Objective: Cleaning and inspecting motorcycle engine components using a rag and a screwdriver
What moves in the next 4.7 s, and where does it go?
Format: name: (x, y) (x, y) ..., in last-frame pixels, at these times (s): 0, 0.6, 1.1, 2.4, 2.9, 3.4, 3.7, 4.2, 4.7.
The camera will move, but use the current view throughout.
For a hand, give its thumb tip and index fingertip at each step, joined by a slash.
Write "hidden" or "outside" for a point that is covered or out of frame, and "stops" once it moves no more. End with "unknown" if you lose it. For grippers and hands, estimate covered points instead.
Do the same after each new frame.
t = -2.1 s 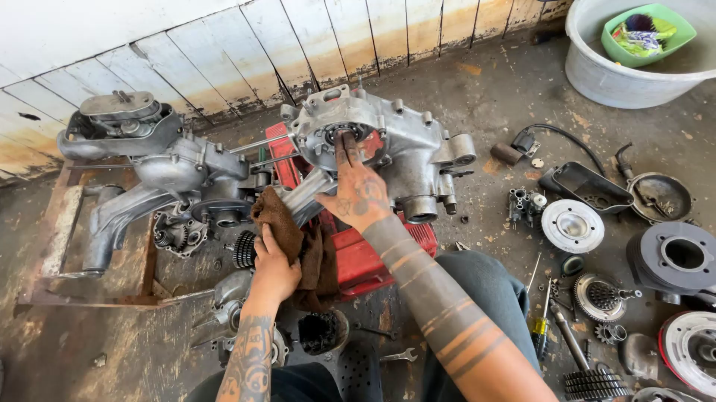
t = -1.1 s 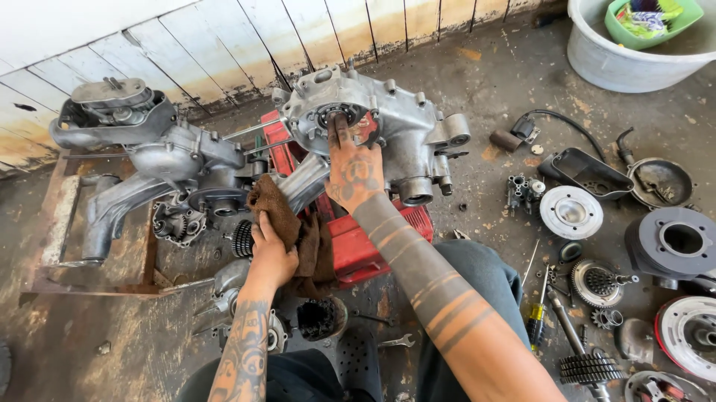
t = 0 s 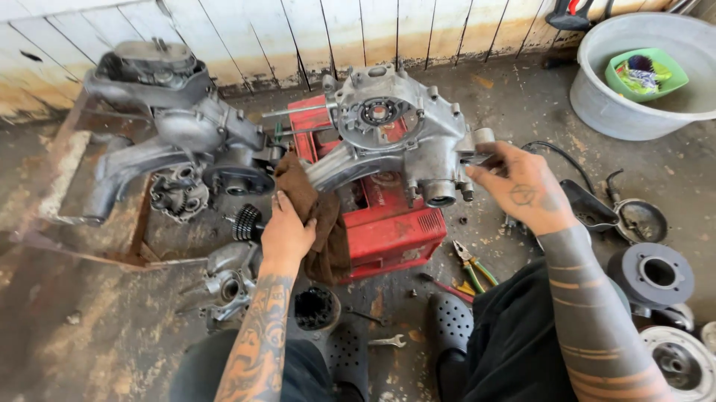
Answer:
brown rag: (315, 218) (254, 218) (296, 193) (307, 161) (315, 172) (321, 166) (319, 163) (324, 183) (328, 195)
left hand: (312, 222)/(278, 194) (236, 210)/(219, 199) (319, 225)/(295, 191) (325, 189)/(304, 164) (364, 184)/(346, 146) (363, 175)/(351, 142) (353, 169)/(351, 150) (358, 209)/(363, 180) (389, 208)/(380, 178)
right hand: (471, 175)/(479, 152) (494, 167)/(496, 148) (497, 177)/(500, 157) (479, 182)/(480, 160) (466, 181)/(466, 161) (455, 163)/(463, 146) (448, 153)/(456, 137) (447, 147)/(456, 134) (453, 152)/(459, 139)

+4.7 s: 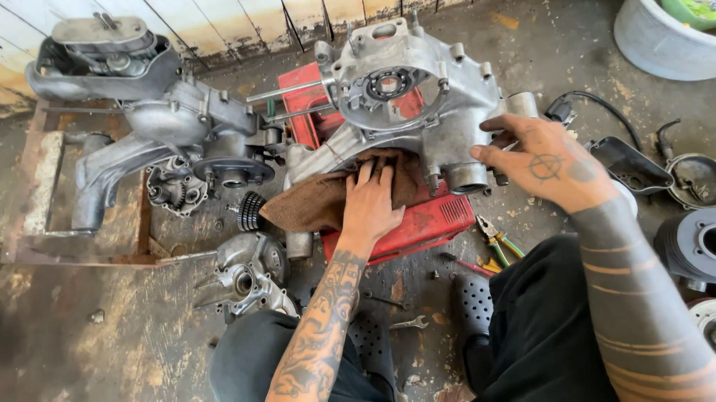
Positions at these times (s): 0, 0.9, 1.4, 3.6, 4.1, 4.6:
brown rag: (330, 197) (321, 218) (255, 258) hidden outside hidden
silver crankcase half with swing arm and long studs: (401, 117) (397, 106) (402, 101) (423, 103) (423, 103) (394, 95)
left hand: (401, 206)/(388, 171) (374, 204)/(357, 181) (264, 259)/(241, 233) (494, 277)/(494, 239) (246, 246)/(248, 239) (314, 207)/(291, 194)
right hand: (481, 152)/(487, 130) (508, 159)/(511, 148) (519, 167)/(519, 149) unknown

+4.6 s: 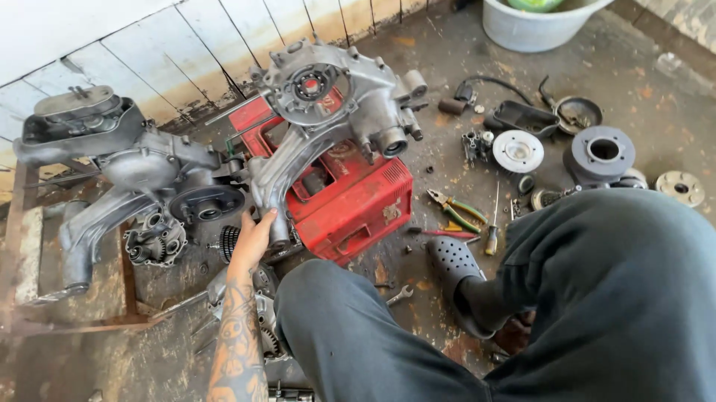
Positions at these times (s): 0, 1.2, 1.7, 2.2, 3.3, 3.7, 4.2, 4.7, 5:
silver crankcase half with swing arm and long studs: (327, 114) (343, 127) (318, 122) (295, 126) (288, 128) (288, 128) (293, 132) (297, 129) (298, 127)
left hand: (274, 207)/(253, 207) (254, 165)/(255, 185) (270, 194)/(275, 206) (295, 217)/(303, 223) (297, 239)/(305, 239) (181, 112)/(172, 106) (276, 63)/(251, 57) (246, 62)/(252, 49) (252, 69)/(250, 54)
right hand: (603, 305)/(601, 294) (301, 46)/(314, 52) (272, 31)/(282, 3) (246, 49)/(240, 11) (235, 12)/(231, 1) (369, 181)/(362, 149) (358, 236)/(347, 192) (374, 226)/(362, 189) (386, 207)/(374, 175)

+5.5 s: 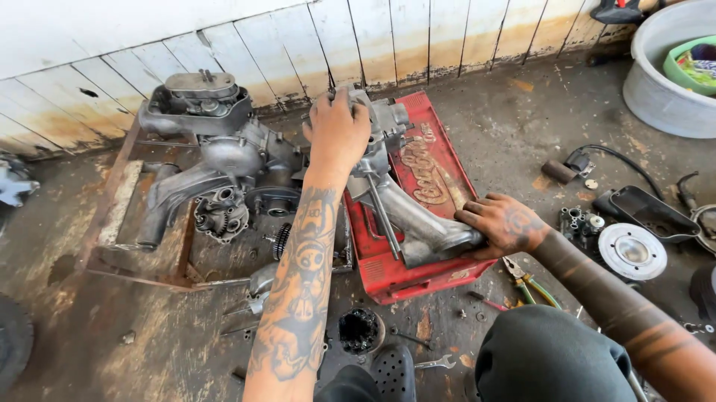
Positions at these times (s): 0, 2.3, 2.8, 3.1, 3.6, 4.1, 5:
brown rag: hidden outside (558, 401) (562, 370) (572, 293) (508, 272) (418, 215)
right hand: (465, 252)/(461, 217) outside outside unknown

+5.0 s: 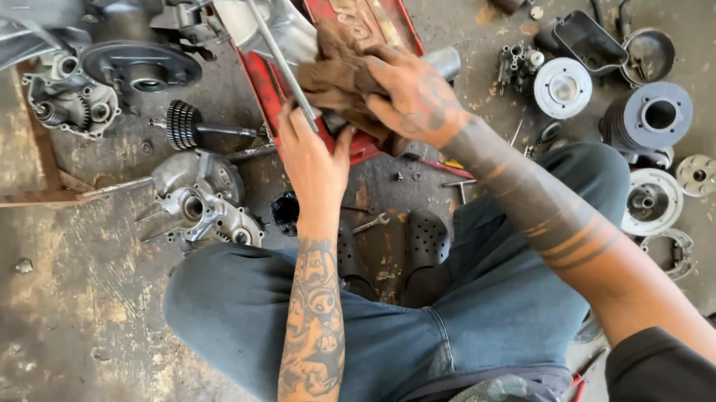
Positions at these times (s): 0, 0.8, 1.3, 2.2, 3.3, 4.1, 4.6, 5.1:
brown rag: (345, 84) (351, 61) (430, 68) outside outside outside outside (374, 49)
silver crankcase half with swing arm and long studs: (285, 33) outside (251, 5) (229, 39) (213, 10) (206, 3) (189, 1) (206, 23)
left hand: (353, 129)/(309, 104) (343, 126)/(314, 108) (349, 135)/(311, 110) (327, 127)/(297, 100) (336, 132)/(298, 86) (334, 134)/(292, 86) (339, 138)/(292, 86) (341, 136)/(300, 92)
right hand: (372, 94)/(365, 64) (324, 87)/(317, 32) (453, 70)/(452, 54) outside outside outside (248, 17)/outside (258, 11)/outside

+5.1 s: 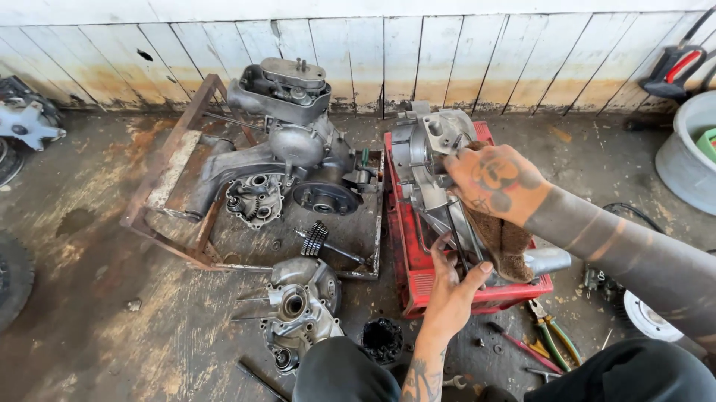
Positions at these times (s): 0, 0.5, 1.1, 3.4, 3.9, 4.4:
brown rag: (498, 223) (450, 184) (484, 204) hidden (665, 339) (430, 327)
silver crankcase half with swing arm and long studs: (447, 188) (422, 192) (410, 180) (439, 192) (447, 202) (447, 202)
left hand: (487, 269)/(455, 233) (483, 272)/(449, 234) (486, 271)/(449, 232) (499, 275)/(454, 244) (539, 357)/(541, 329) (427, 351)/(414, 324)
right hand: (455, 187)/(459, 167) (453, 187)/(431, 170) (474, 204)/(496, 198) unknown

